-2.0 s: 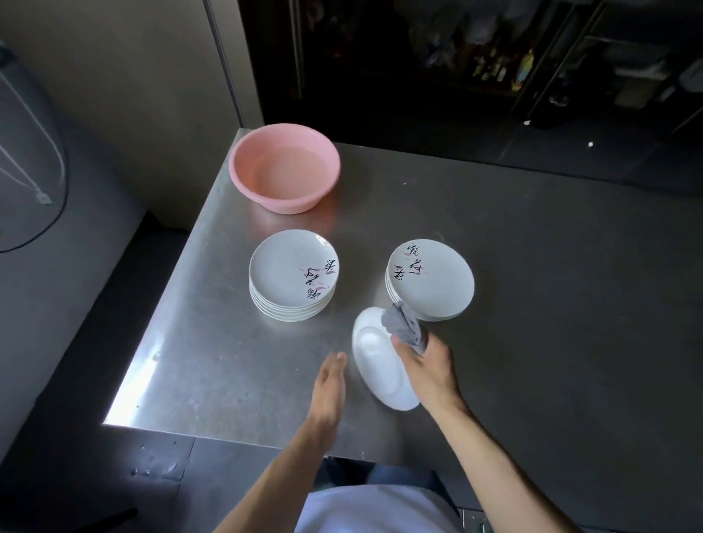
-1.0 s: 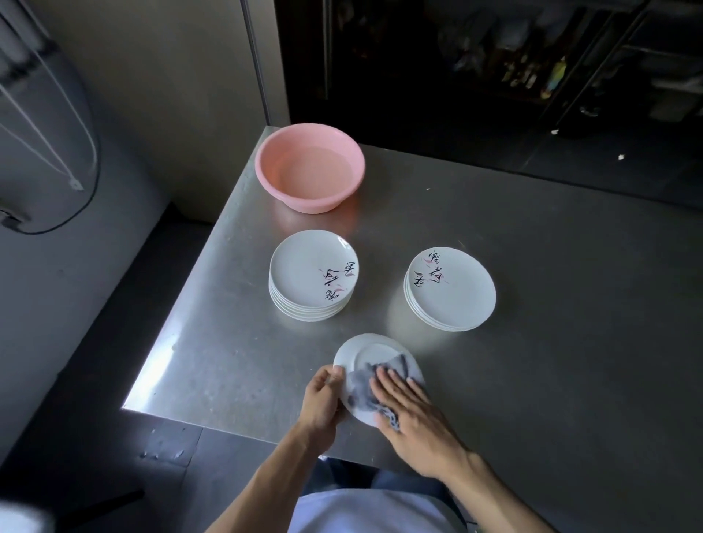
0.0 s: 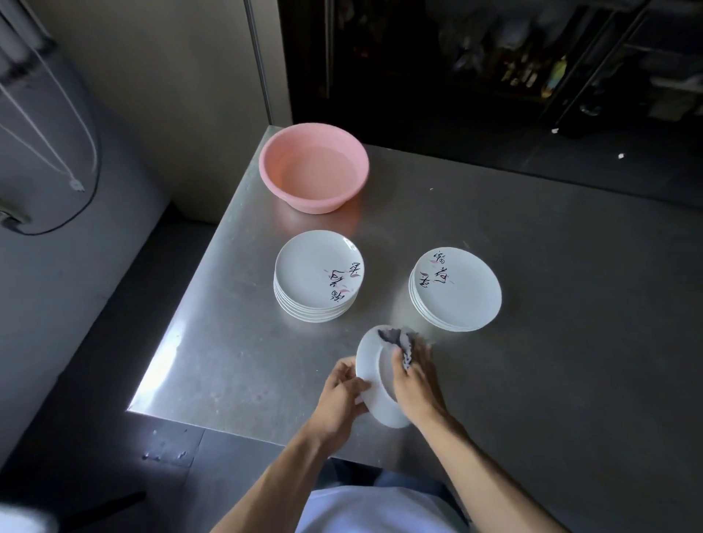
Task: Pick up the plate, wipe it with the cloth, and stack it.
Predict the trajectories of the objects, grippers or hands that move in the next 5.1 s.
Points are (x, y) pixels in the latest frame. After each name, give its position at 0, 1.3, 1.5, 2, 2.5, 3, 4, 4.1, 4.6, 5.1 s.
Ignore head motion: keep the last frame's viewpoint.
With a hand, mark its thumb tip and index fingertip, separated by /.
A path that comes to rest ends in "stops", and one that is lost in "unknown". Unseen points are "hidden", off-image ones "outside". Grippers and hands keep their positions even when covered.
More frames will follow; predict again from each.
grey cloth: (401, 343) (383, 344) (365, 350) (382, 341) (407, 338) (396, 367) (391, 353) (377, 359) (386, 329) (435, 373)
white plate with calligraphy: (391, 377) (378, 389) (379, 388) (381, 390) (387, 368) (367, 366) (397, 372) (385, 360) (383, 318) (419, 279)
left hand: (370, 383)/(371, 367) (366, 371)/(372, 364) (367, 378)/(373, 367) (363, 371)/(369, 367) (368, 374)/(368, 363) (347, 357)/(356, 347) (352, 347)/(374, 351) (343, 342)/(366, 349) (329, 315)/(353, 316) (370, 270)/(390, 266)
right hand: (400, 347)/(401, 330) (374, 358)/(376, 333) (372, 362)/(370, 335) (387, 347)/(381, 329) (404, 335)/(402, 327) (385, 382)/(390, 353) (366, 369)/(364, 341) (358, 379)/(355, 350) (365, 359)/(357, 335) (445, 367)/(442, 375)

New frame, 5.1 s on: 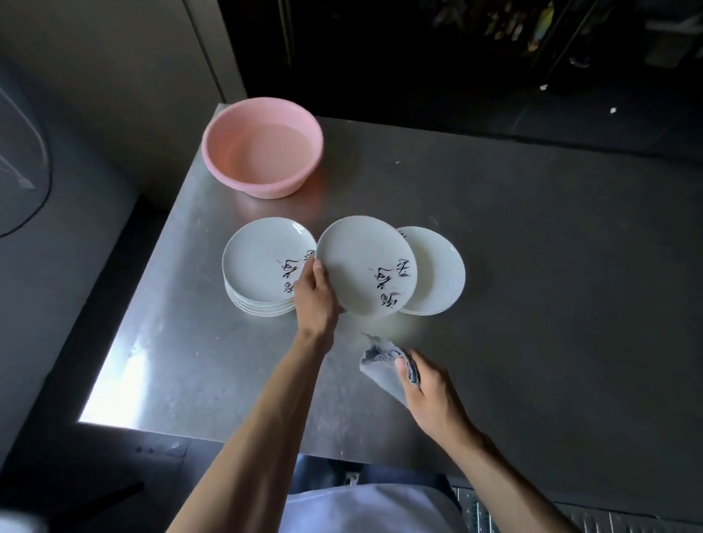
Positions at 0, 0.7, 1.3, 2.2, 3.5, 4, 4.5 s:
grey cloth: (386, 366) (426, 355) (367, 328) (321, 263) (338, 350) (350, 377) (351, 361)
white plate with calligraphy: (366, 266) (416, 261) stops
white plate with calligraphy: (269, 259) (269, 259) (269, 259) (270, 263) (357, 363) (368, 388) (376, 382)
left hand: (313, 260)/(335, 254) (368, 246)/(372, 268) (285, 256)/(275, 245) (206, 255)/(225, 279) (306, 350)/(322, 334) (326, 378)/(340, 366) (344, 373)/(352, 357)
right hand: (397, 358)/(392, 368) (437, 342)/(432, 361) (377, 301)/(367, 303) (317, 238)/(314, 242) (315, 369)/(313, 333) (334, 389)/(339, 360) (345, 369)/(349, 344)

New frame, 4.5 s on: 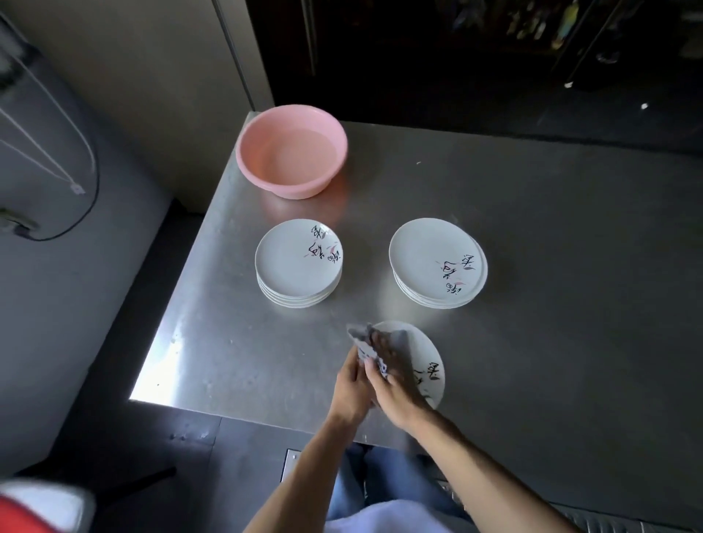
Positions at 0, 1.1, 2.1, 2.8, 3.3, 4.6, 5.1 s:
grey cloth: (376, 348) (358, 342) (378, 337) (395, 336) (373, 343) (433, 302) (415, 329)
white plate with calligraphy: (400, 370) (393, 365) (391, 365) (393, 362) (399, 370) (391, 338) (394, 364)
left hand: (370, 359)/(377, 346) (366, 371)/(374, 361) (367, 365)/(357, 372) (368, 361)/(361, 367) (376, 377)/(384, 364) (348, 340)/(364, 348) (357, 352)/(366, 356)
right hand: (370, 355)/(374, 333) (359, 352)/(356, 331) (371, 343)/(381, 327) (381, 339)/(389, 324) (373, 354)/(373, 333) (414, 313)/(415, 313) (409, 329)/(408, 313)

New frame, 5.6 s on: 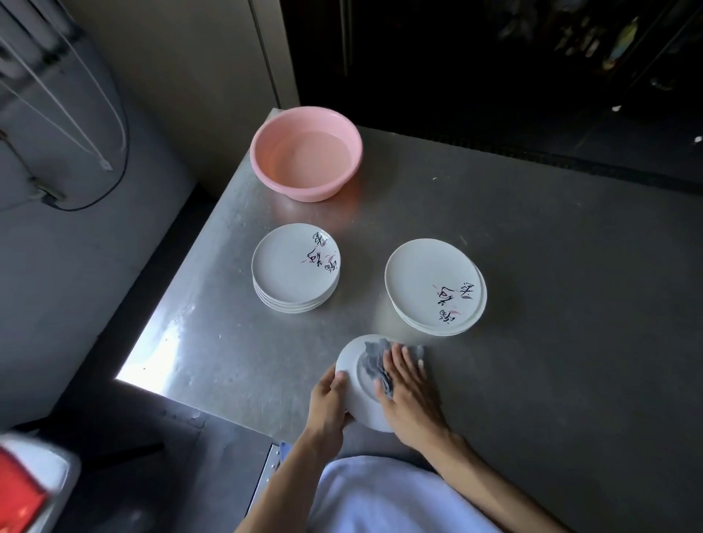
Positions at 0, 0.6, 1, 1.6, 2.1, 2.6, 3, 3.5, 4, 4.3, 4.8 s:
grey cloth: (387, 365) (364, 358) (347, 361) (400, 354) (356, 360) (338, 350) (338, 355) (336, 364) (385, 351) (344, 364) (367, 381)
white plate with calligraphy: (379, 382) (380, 390) (370, 385) (371, 384) (371, 394) (363, 385) (366, 387) (375, 395) (372, 386) (369, 397) (362, 373)
left hand: (345, 372)/(361, 365) (352, 375)/(363, 375) (346, 378)/(358, 368) (355, 390)/(354, 382) (347, 389)/(360, 378) (340, 375)/(352, 369) (347, 381)/(356, 368) (347, 382)/(362, 373) (347, 384)/(352, 375) (348, 386)/(360, 378) (339, 376)/(343, 365)
right hand: (378, 377)/(387, 349) (367, 370)/(365, 342) (343, 378)/(337, 347) (391, 339)/(384, 340) (348, 379)/(343, 348) (339, 369)/(335, 338) (342, 379)/(333, 349) (341, 378)/(339, 346) (379, 355)/(385, 330) (342, 381)/(336, 353) (365, 419)/(358, 367)

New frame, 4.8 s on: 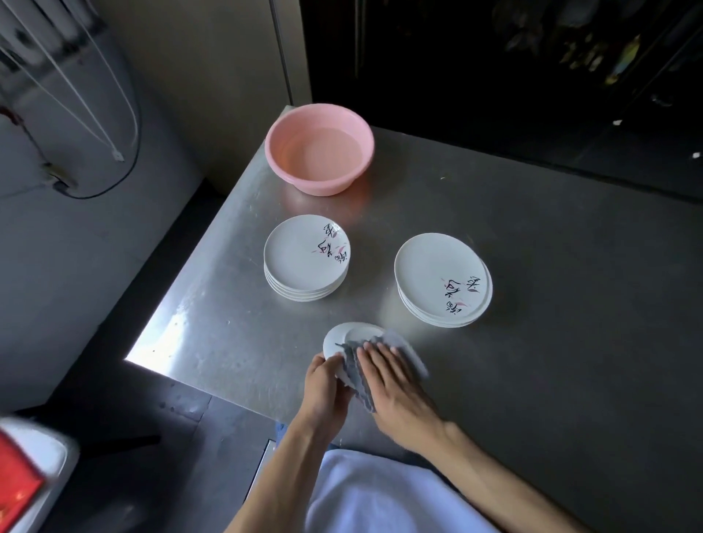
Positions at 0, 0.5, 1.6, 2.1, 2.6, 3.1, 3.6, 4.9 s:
grey cloth: (373, 368) (419, 336) (408, 374) (404, 365) (400, 353) (389, 338) (354, 260) (354, 367)
white plate with calligraphy: (370, 359) (369, 365) (351, 275) (435, 269) (438, 272) (442, 276) stops
white plate with calligraphy: (306, 253) (306, 253) (306, 253) (306, 253) (306, 253) (306, 253) (306, 253) (371, 362)
left hand: (346, 363)/(350, 352) (326, 363)/(340, 354) (297, 275)/(313, 265) (399, 249)/(408, 241) (393, 256)/(396, 269) (397, 269)/(398, 278) (268, 240)/(261, 230) (330, 345)/(350, 333)
right hand: (371, 405)/(365, 355) (413, 338)/(402, 349) (412, 380)/(408, 370) (413, 364)/(405, 366) (409, 352)/(409, 368) (389, 326)/(384, 342) (369, 244)/(358, 245) (343, 379)/(338, 353)

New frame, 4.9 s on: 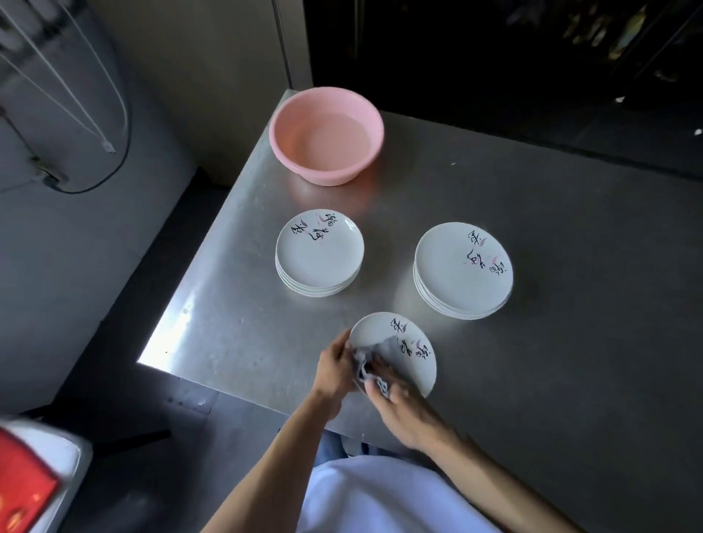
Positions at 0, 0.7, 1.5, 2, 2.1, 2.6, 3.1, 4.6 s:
grey cloth: (377, 364) (394, 374) (377, 336) (400, 338) (396, 343) (362, 338) (374, 346) (410, 366)
white plate with calligraphy: (392, 357) (390, 356) (397, 363) (392, 370) (394, 372) (397, 372) (404, 370) (389, 364)
left hand: (349, 341)/(370, 329) (348, 344)/(367, 327) (361, 358)/(372, 351) (358, 381)/(355, 353) (364, 381)/(373, 353) (364, 364)/(361, 370) (375, 375)/(389, 367) (362, 368)/(373, 356)
right hand: (366, 376)/(359, 350) (389, 386)/(388, 362) (376, 345)/(376, 324) (381, 338)/(393, 325) (373, 346)/(385, 328) (359, 348)/(353, 340) (376, 351)/(371, 333) (392, 375)/(404, 354)

